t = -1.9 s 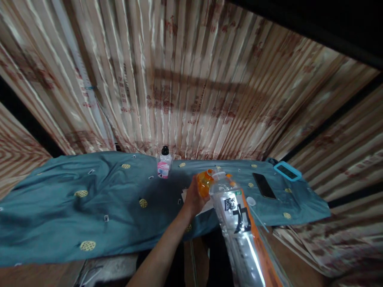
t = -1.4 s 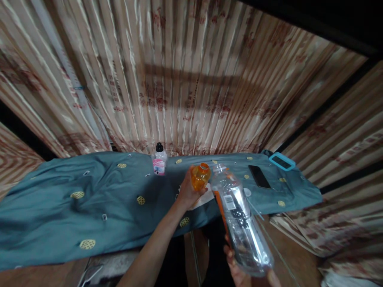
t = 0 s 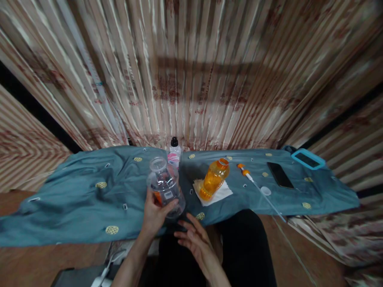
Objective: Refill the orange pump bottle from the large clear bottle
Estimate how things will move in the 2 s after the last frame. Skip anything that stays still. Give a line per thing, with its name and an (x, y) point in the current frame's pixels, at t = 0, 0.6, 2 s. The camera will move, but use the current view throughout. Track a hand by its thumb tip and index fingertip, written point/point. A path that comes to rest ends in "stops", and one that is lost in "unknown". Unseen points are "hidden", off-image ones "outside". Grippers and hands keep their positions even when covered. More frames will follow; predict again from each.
large clear plastic bottle: (166, 188) (156, 177) (182, 198)
left hand: (177, 199)/(163, 187) (168, 187)/(154, 178) (188, 210)/(182, 197)
right hand: (189, 230)/(187, 215) (197, 228)/(193, 218) (223, 235)/(209, 211)

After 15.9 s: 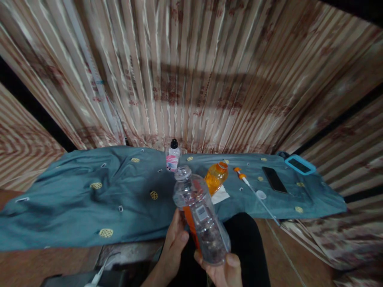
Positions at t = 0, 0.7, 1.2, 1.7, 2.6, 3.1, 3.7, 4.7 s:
large clear plastic bottle: (200, 215) hidden hidden (150, 184) stops
orange pump head with tube: (244, 178) (244, 178) (243, 177) (248, 178) (295, 135) (227, 151) (227, 156) (225, 157)
right hand: (226, 253)/(206, 243) (204, 230)/(202, 218) (248, 185)/(251, 182) (247, 181)/(249, 183) (289, 139)/(287, 136) (221, 163)/(223, 158) (222, 172)/(223, 162) (222, 169)/(215, 161)

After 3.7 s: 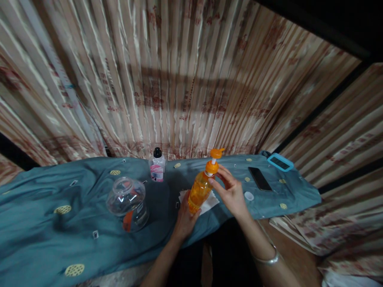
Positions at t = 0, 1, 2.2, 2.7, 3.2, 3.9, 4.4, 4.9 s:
left hand: (199, 209)/(191, 191) (198, 209)/(190, 192) (199, 210)/(191, 193) (199, 210)/(192, 193) (198, 210)/(192, 192) (213, 199)/(194, 174) (208, 193)/(200, 176) (207, 193)/(200, 176)
right hand: (210, 181)/(210, 170) (208, 179)/(202, 170) (209, 178)/(204, 169) (209, 179)/(201, 172) (207, 180)/(204, 175) (203, 176)/(211, 169) (205, 175)/(211, 169) (202, 174)/(208, 168)

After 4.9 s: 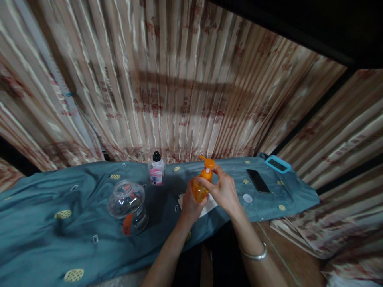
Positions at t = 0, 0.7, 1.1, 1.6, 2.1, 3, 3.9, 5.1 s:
right hand: (199, 177)/(205, 171) (203, 181)/(204, 169) (202, 182)/(205, 167) (203, 182)/(206, 164) (205, 179)/(203, 170) (206, 181)/(201, 174) (201, 175)/(208, 172) (203, 181)/(201, 172)

